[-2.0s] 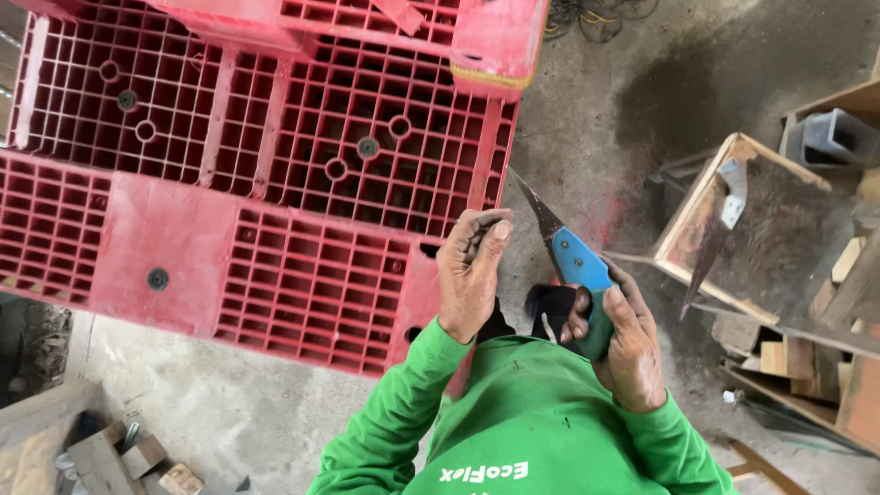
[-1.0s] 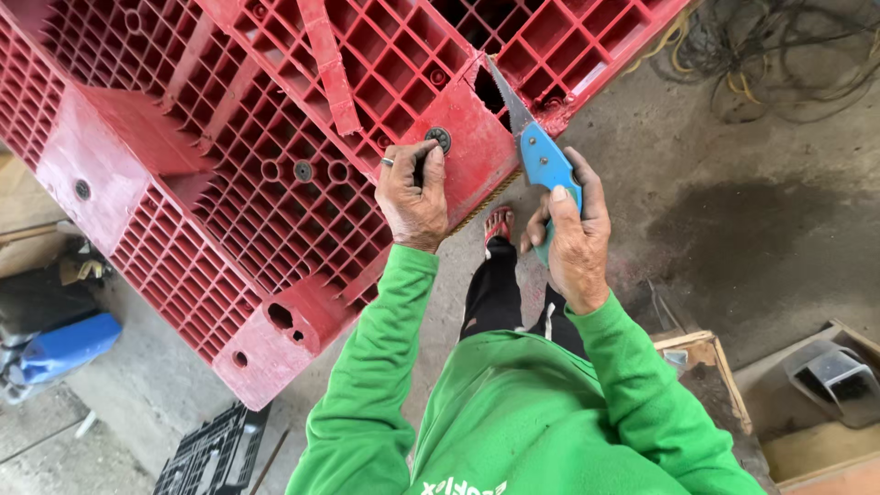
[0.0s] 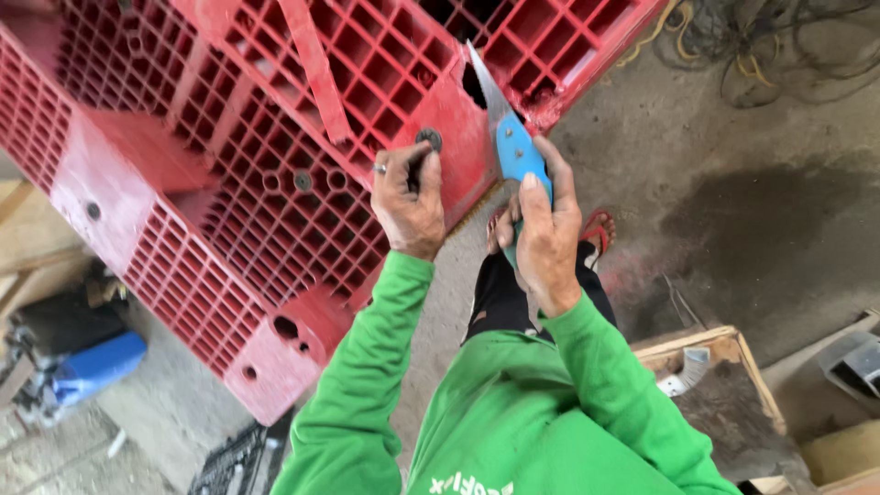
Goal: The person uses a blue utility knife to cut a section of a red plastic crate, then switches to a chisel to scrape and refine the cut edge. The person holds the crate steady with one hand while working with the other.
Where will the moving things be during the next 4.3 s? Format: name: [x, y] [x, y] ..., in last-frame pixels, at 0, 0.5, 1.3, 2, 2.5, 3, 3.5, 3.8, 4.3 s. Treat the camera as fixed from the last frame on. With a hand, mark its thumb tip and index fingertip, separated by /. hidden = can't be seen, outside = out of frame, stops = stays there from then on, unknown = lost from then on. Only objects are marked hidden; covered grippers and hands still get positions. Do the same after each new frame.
blue-handled hand saw: [516, 148] [530, 147] [509, 103] [511, 118] [507, 149] [506, 160] [508, 171] [514, 174] [532, 177]
left hand: [431, 148]/[424, 138] [466, 62]/[470, 44] [450, 8]/outside [442, 7]/outside [443, 7]/outside [443, 15]/outside [447, 17]/outside [443, 25]/[443, 7] [443, 30]/[443, 21]
right hand: [531, 173]/[536, 133] [535, 182]/[552, 145] [511, 128]/[532, 86] [513, 138]/[534, 96] [509, 158]/[530, 117] [507, 164]/[529, 124] [515, 179]/[535, 142] [525, 198]/[538, 164] [561, 208]/[551, 181]

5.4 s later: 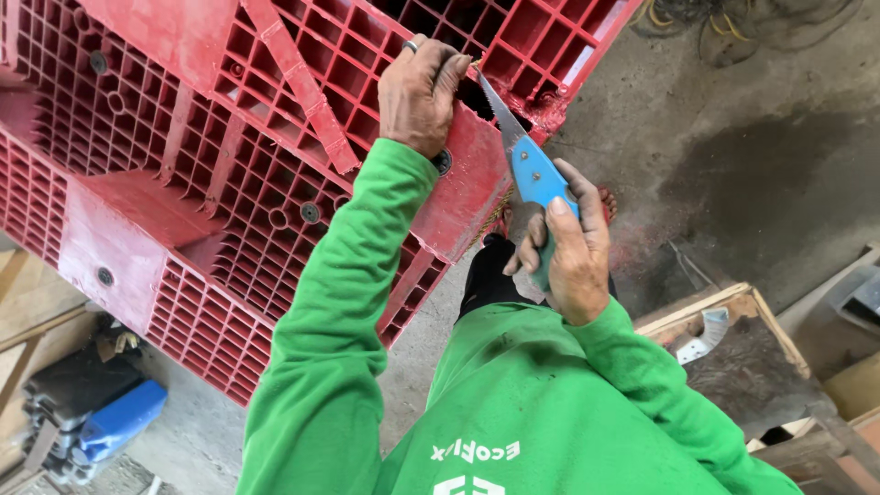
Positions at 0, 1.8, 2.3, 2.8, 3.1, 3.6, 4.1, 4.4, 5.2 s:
blue-handled hand saw: [533, 169] [506, 114] [505, 143] [487, 188] [563, 174] [517, 241] [517, 256] [545, 209] [469, 210]
right hand: [555, 205]/[557, 165] [512, 153]/[531, 114] [513, 143]/[538, 104] [499, 171]/[530, 132] [553, 207]/[601, 157] [522, 288]/[543, 241] [536, 287]/[534, 241] [576, 221]/[552, 194] [487, 229]/[481, 197]

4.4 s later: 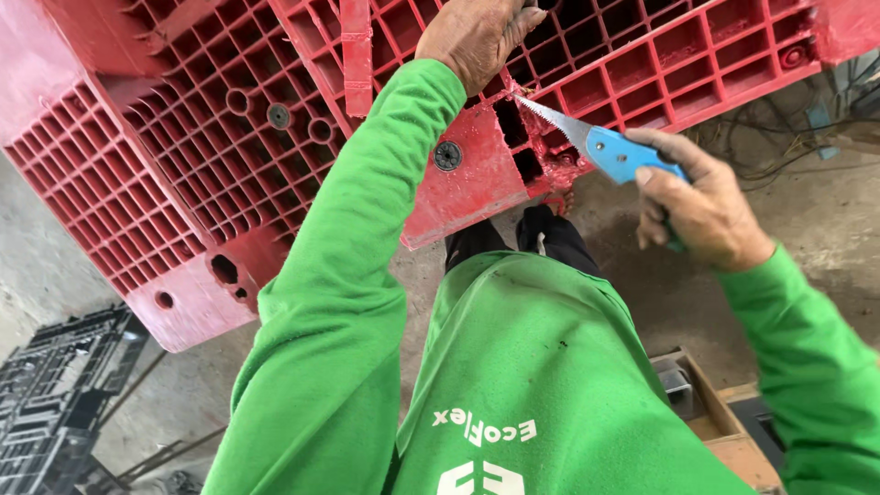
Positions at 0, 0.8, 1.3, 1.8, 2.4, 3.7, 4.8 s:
blue-handled hand saw: [616, 154] [562, 120] [510, 90] [519, 86] [567, 92] [512, 66] [525, 68]
left hand: [538, 13]/[530, 2] [540, 14]/[526, 10] [531, 1]/outside outside outside [408, 111]/[409, 120] [409, 124]/[406, 129]
right hand: [643, 181]/[628, 143] [583, 143]/[571, 106] [496, 87]/[499, 69] [502, 90]/[503, 74] [606, 144]/[559, 77] [558, 64]/[509, 91] [588, 56]/[534, 80]

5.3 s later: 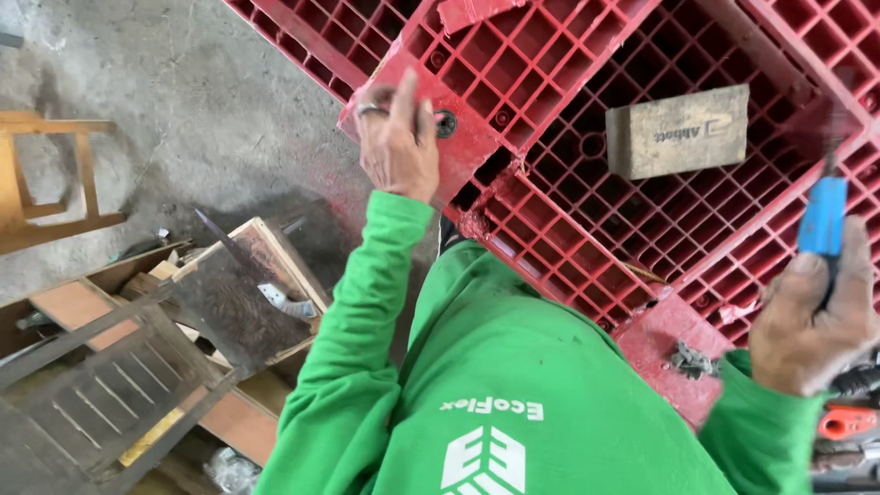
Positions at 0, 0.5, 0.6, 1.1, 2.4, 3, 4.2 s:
blue-handled hand saw: [825, 213] [828, 173] [818, 198] [779, 248] stops
red plastic strip: [478, 10] [467, 110] [465, 128] [456, 212] [475, 205] [483, 209] [446, 172]
left hand: [427, 102]/[412, 75] [510, 49]/[494, 31] [497, 74]/[478, 60] [424, 243]/[420, 245] [430, 225]/[428, 235] [433, 221]/[432, 227] [435, 232]/[404, 225]
right hand: [806, 262]/[842, 230] [765, 230]/[812, 204] [768, 228]/[804, 201] [506, 184]/[508, 171] [506, 169]/[510, 169] [509, 168]/[517, 170] [512, 234]/[513, 226]

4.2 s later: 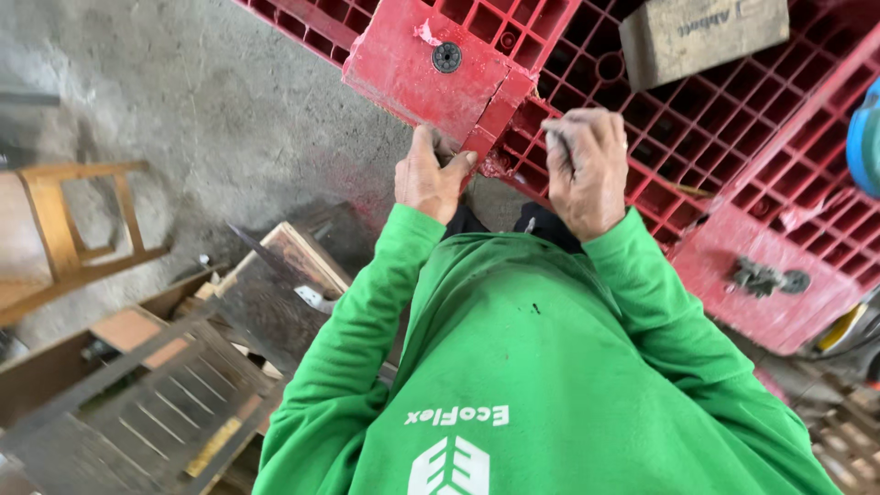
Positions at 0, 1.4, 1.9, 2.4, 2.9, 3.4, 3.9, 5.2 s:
red plastic strip: [492, 121] [440, 189] [476, 184] [440, 156] [456, 165] [472, 176] [466, 182] [465, 163]
soldering iron with green handle and chisel tip: hidden hidden outside outside outside [787, 355] [648, 214] [638, 191]
left hand: [472, 154]/[442, 152] [470, 154]/[492, 102] [509, 140]/[530, 99] [469, 110]/[471, 89] [546, 127]/[547, 102] [453, 214]/[429, 216] [450, 203]/[466, 222] [438, 195]/[440, 199]
right hand: [548, 138]/[547, 126] [236, 476]/[225, 461] [515, 368]/[512, 336] outside [851, 297]/[877, 307] [729, 383]/[760, 377] [606, 303]/[641, 279] [614, 293]/[646, 258]

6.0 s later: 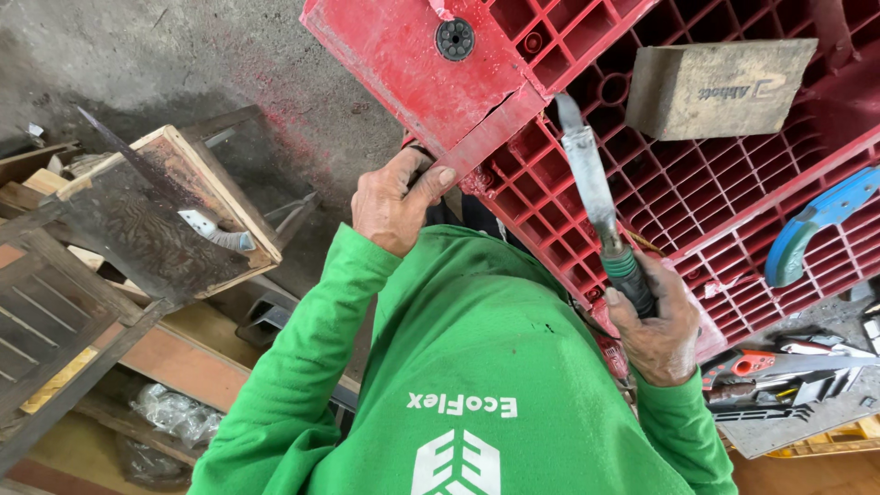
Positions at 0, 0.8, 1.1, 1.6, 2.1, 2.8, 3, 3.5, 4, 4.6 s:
soldering iron with green handle and chisel tip: [602, 217] [588, 203] [595, 198] [598, 195] [597, 195] [612, 202] [611, 203] [604, 204] [601, 201] [591, 200]
right hand: [605, 293]/[640, 255] [608, 274]/[636, 234] [613, 269]/[635, 226] [618, 264]/[634, 214] [620, 264]/[636, 210] [634, 270]/[650, 222] [635, 276]/[652, 229] [628, 275]/[644, 228] [626, 271]/[642, 223] [615, 260]/[632, 210]

